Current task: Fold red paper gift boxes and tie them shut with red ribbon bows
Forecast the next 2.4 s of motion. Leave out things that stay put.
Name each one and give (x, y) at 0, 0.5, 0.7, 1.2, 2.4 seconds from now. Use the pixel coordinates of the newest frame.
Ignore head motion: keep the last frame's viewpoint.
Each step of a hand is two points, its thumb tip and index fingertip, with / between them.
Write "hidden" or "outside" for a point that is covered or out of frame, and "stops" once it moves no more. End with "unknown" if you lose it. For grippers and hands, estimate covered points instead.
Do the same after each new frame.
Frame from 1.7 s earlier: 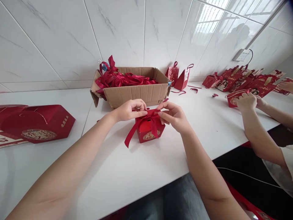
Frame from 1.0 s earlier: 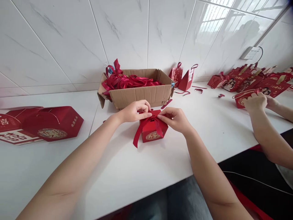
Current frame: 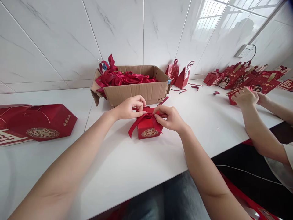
left hand: (146, 113)/(137, 115) (148, 114)/(137, 115) (147, 111)/(138, 111) (146, 109)/(143, 109) (147, 109)/(145, 109)
right hand: (158, 117)/(153, 116) (160, 120)/(148, 120) (160, 120)/(148, 117) (157, 117)/(147, 113) (158, 119)/(149, 118)

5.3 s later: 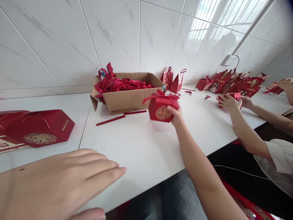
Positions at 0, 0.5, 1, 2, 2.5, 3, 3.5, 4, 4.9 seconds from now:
red gift box with ribbon bow: (163, 108) (184, 105) (184, 105) (184, 105) (183, 105) (184, 105) (199, 87) stops
red gift box with rounded flaps: (45, 128) (45, 128) (45, 128) (89, 125) (127, 134) stops
right hand: (167, 106)/(168, 94) (177, 104)/(194, 104) (177, 105)/(195, 103) (177, 107)/(194, 104) (176, 108)/(194, 103) (186, 110)/(182, 114) (185, 110)/(184, 106) (166, 100)/(160, 95) (215, 75)/(231, 50)

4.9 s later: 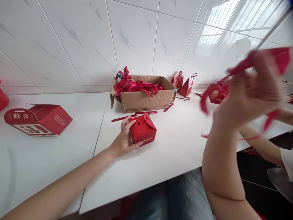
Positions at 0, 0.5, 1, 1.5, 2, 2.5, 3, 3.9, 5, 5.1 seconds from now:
red gift box with rounded flaps: (143, 130) (135, 127) (140, 130) (142, 133) (143, 134) (143, 136) (142, 135) (143, 135) (144, 141) (144, 141)
red satin ribbon: (261, 61) (162, 123) (160, 125) (157, 121) (158, 128) (155, 129) (157, 128) (157, 129) (160, 136) (160, 135)
left hand: (140, 142)/(136, 121) (134, 135)/(127, 115) (136, 142)/(132, 119) (138, 149)/(135, 127) (138, 150)/(135, 129) (139, 153)/(136, 131) (139, 152)/(136, 131) (139, 151)/(137, 130) (137, 156)/(139, 132) (137, 156)/(139, 132)
right hand: (230, 79)/(246, 57) (167, 119)/(162, 113) (160, 125)/(158, 125) (163, 120)/(167, 124) (163, 126)/(168, 130) (156, 126)/(162, 131) (156, 130)/(156, 129) (152, 130)/(151, 130) (164, 136)/(165, 136) (163, 135)/(165, 135)

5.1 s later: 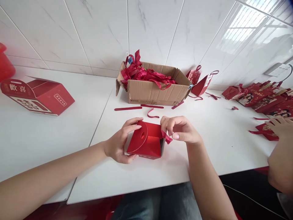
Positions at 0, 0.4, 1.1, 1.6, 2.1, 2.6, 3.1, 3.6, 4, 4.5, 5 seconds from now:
red gift box with rounded flaps: (146, 140) (146, 139) (147, 137) (148, 139) (150, 148) (150, 149) (151, 149) stops
red satin ribbon: (167, 137) (172, 131) (174, 130) (165, 144) (168, 150) (167, 150) (167, 149) (167, 151) stops
left hand: (136, 154)/(142, 128) (136, 154)/(141, 128) (133, 145)/(141, 139) (136, 144)/(140, 120) (140, 154)/(147, 129) (138, 156)/(148, 131) (136, 159)/(153, 142) (136, 160)/(153, 145) (135, 161)/(153, 146) (136, 162)/(152, 146) (138, 158)/(152, 145)
right hand: (172, 138)/(173, 137) (176, 132)/(177, 123) (202, 100)/(211, 99) (156, 120)/(159, 120) (152, 128)/(162, 127) (152, 127)/(158, 120) (151, 125)/(153, 120) (154, 127)/(149, 125) (155, 127)/(154, 126) (157, 129)/(151, 133) (156, 133)/(154, 132)

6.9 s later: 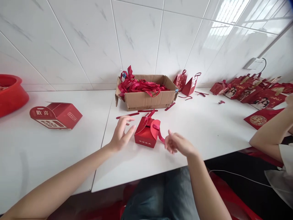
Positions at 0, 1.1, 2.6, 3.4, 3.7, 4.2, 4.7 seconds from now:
red gift box with rounded flaps: (147, 132) (150, 111) (151, 97) (153, 95) (156, 94) (158, 96) (152, 97)
red satin ribbon: (156, 127) (162, 91) (160, 87) (163, 79) (165, 80) (168, 77) (160, 70)
left hand: (135, 125)/(136, 121) (142, 78)/(145, 85) (152, 76)/(152, 75) (159, 76)/(163, 78) (160, 78)/(164, 78) (169, 85)/(172, 89) (159, 78)/(163, 80)
right hand: (167, 129)/(166, 148) (164, 81)/(163, 95) (174, 71)/(166, 76) (172, 71)/(164, 71) (178, 68)/(168, 67) (171, 71)/(163, 68) (159, 103)/(160, 101)

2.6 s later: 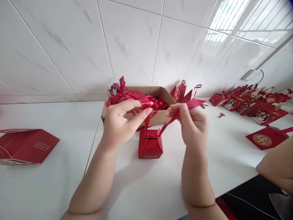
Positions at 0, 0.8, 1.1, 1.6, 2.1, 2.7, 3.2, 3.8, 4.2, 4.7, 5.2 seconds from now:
red gift box with rounded flaps: (150, 144) (154, 153) (160, 156) (163, 156) (152, 153) (147, 149) (150, 151) (154, 160) (152, 141) (152, 141) (154, 150)
red satin ribbon: (163, 125) (169, 122) (172, 125) (177, 120) (165, 107) (162, 103) (159, 103) (160, 117) (160, 122) (166, 130) (166, 125)
left hand: (152, 110)/(151, 107) (164, 119)/(169, 121) (164, 120)/(171, 122) (178, 132)/(183, 140) (163, 118)/(169, 121) (162, 116)/(165, 118) (161, 114)/(163, 118) (156, 113)/(158, 109) (153, 140)/(158, 139) (162, 128)/(162, 122) (162, 116)/(150, 131)
right hand: (183, 105)/(171, 108) (182, 110)/(169, 108) (192, 110)/(177, 106) (182, 113)/(170, 106) (161, 139)/(162, 135) (149, 148)/(152, 140) (152, 138)/(154, 124) (160, 120)/(152, 127) (162, 115)/(153, 118) (169, 123)/(161, 121) (168, 127)/(162, 123)

